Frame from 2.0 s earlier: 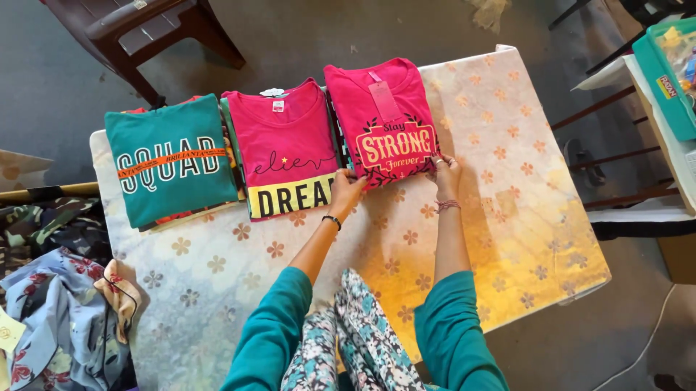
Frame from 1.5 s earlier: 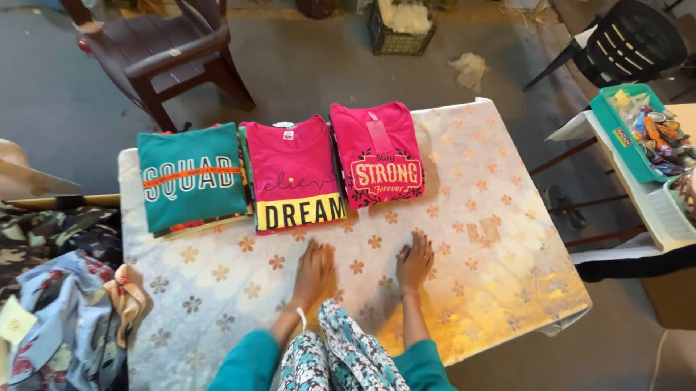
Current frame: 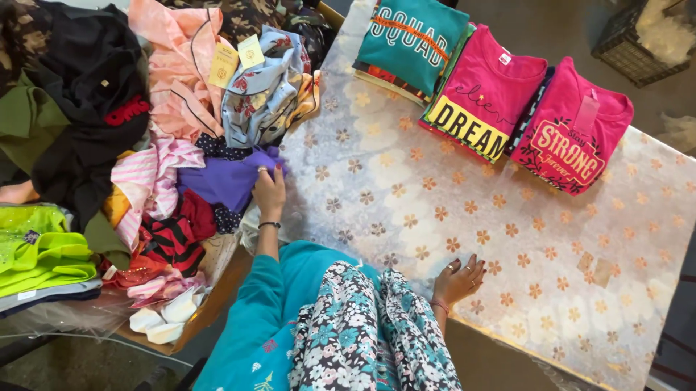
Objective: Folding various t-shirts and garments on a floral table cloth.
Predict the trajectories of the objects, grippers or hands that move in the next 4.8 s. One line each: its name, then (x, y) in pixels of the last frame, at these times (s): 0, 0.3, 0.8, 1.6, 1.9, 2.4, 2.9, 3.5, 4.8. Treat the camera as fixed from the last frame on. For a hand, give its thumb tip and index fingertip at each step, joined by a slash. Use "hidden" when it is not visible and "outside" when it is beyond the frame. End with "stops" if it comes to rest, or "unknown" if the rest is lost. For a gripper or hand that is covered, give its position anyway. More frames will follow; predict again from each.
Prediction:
red t-shirt: (196, 213) (196, 213) (196, 213) (183, 206) (255, 200) (428, 214) (411, 218) (417, 211) (368, 243)
red and black striped garment: (172, 242) (172, 242) (172, 242) (153, 233) (193, 231) (346, 227) (360, 235) (258, 146) (267, 160)
purple garment: (231, 179) (245, 193) stops
pink and white striped garment: (152, 179) (151, 166) (172, 193) stops
left hand: (274, 167)/(265, 169) (172, 161)/(142, 148) (186, 188)/(182, 190) (178, 218)/(185, 221) (261, 219)/(260, 219) (376, 249)/(392, 229) (337, 225)/(332, 213) (217, 158)/(184, 141) (363, 249)/(366, 244)
right hand: (458, 260)/(475, 254) (459, 260)/(477, 254) (458, 257)/(475, 250) (460, 252)/(476, 245) (462, 249)/(480, 244) (444, 253)/(457, 246) (436, 241)/(435, 239) (468, 272)/(470, 269) (411, 276)/(413, 262)

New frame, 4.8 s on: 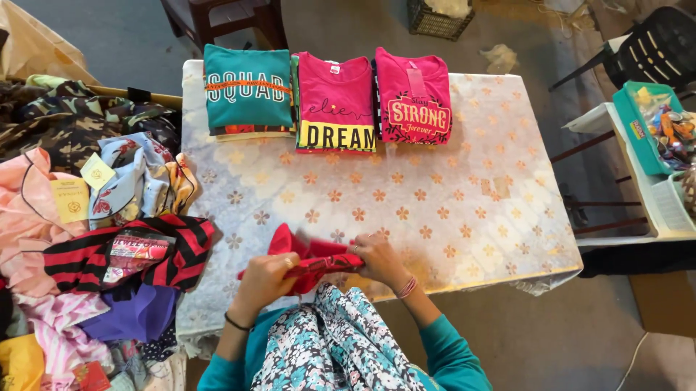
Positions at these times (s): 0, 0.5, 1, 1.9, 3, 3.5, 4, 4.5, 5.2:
red t-shirt: (310, 261) (324, 248) (334, 263) (345, 271) (347, 279) (343, 274) (326, 234) (330, 224) (322, 152)
left hand: (297, 273)/(295, 266) (314, 274)/(334, 245) (343, 296)/(347, 276) (340, 299)/(346, 290) (340, 293)/(345, 285) (341, 289)/(343, 280) (315, 234)/(302, 213) (283, 211)/(281, 204) (262, 195)/(253, 190)
right hand: (355, 267)/(349, 254) (359, 279)/(368, 282) (363, 289)/(361, 284) (358, 312)/(355, 303) (363, 314)/(363, 307) (359, 307)/(361, 300) (367, 224)/(362, 209) (384, 217)/(389, 203) (425, 199)/(432, 193)

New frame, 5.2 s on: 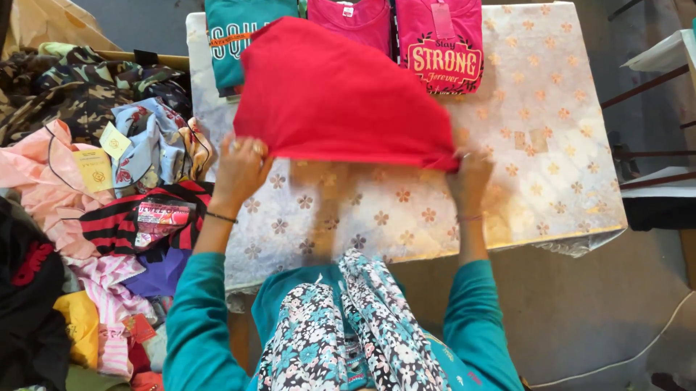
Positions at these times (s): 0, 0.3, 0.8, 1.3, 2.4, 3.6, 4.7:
red t-shirt: (337, 109) (325, 155) (325, 186) (332, 200) (329, 174) (327, 190) (324, 198)
left hand: (273, 156)/(264, 151) (258, 206)/(262, 196) (246, 249)/(246, 240) (270, 183)/(261, 167) (226, 120)/(227, 113) (248, 229)/(228, 224) (220, 247)/(207, 242)
right hand: (450, 160)/(457, 154) (417, 215)/(418, 203) (426, 239)/(428, 231) (405, 177)/(418, 160) (442, 106)/(443, 98) (415, 234)/(431, 233) (419, 253)/(421, 259)

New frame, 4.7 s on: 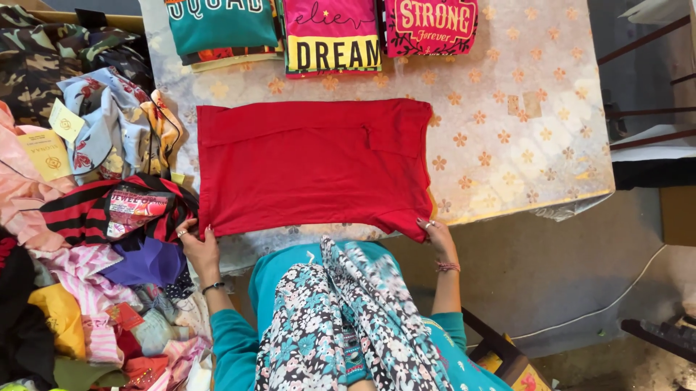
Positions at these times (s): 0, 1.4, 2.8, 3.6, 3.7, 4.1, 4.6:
red t-shirt: (315, 168) (315, 169) (320, 161) (326, 144) (320, 146) stops
left hand: (208, 226)/(193, 221) (218, 226)/(204, 229) (205, 208)/(213, 217) (257, 186)/(230, 167) (259, 182)/(227, 167) (290, 174)/(271, 153) (288, 176)/(270, 156)
right hand: (416, 221)/(417, 227) (431, 204)/(431, 219) (438, 191)/(429, 186) (411, 175)/(426, 163) (406, 174)/(423, 161) (383, 163)/(397, 150) (386, 111)/(387, 114)

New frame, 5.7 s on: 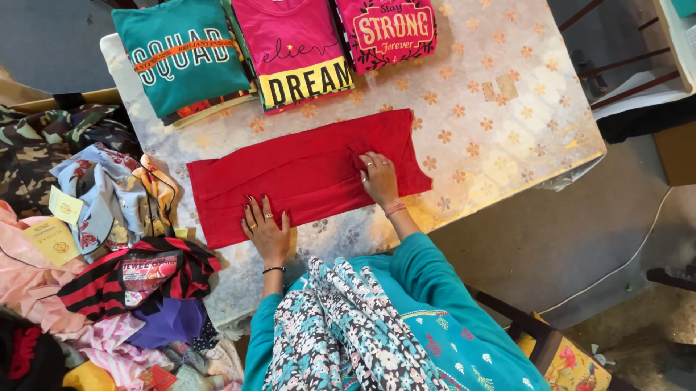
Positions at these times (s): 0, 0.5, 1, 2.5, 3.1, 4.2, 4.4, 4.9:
red t-shirt: (310, 176) (312, 177) (312, 177) (307, 181) (311, 178) (304, 176) (325, 171) (352, 167)
left hand: (285, 211)/(264, 195) (286, 212)/(265, 196) (287, 213)/(264, 197) (207, 184)/(175, 175) (205, 187)/(199, 199) (192, 186)/(183, 188) (231, 162)/(226, 161) (410, 171)/(402, 148)
right hand: (363, 169)/(365, 153) (360, 162)/(362, 158) (358, 151)/(366, 127) (357, 156)/(366, 132) (356, 153)/(365, 129) (384, 183)/(392, 162) (385, 182)/(392, 162) (387, 187)/(397, 168)

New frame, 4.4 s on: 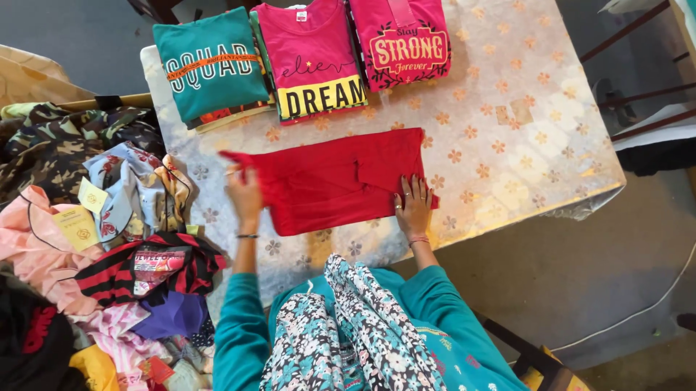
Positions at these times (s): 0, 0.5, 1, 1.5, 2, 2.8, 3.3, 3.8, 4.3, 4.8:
red t-shirt: (337, 180) (365, 177) (370, 173) (369, 170) (369, 168) (359, 170) (371, 161) (371, 156) (373, 154) (379, 145)
left hand: (249, 167)/(245, 166) (420, 185)/(414, 162) (348, 192)/(336, 169) (351, 193)/(337, 170) (344, 190)/(330, 168) (321, 141)/(318, 140) (352, 164)/(348, 143) (350, 147)/(328, 126) (339, 160)/(315, 141) (347, 172)/(331, 147)
right hand: (396, 194)/(404, 175) (397, 200)/(409, 182) (404, 196)/(412, 177) (424, 183)/(424, 188) (420, 189)/(433, 182) (393, 134)/(397, 127) (354, 159)/(358, 135) (380, 133)/(396, 109) (402, 175)/(413, 153) (442, 183)/(466, 176)

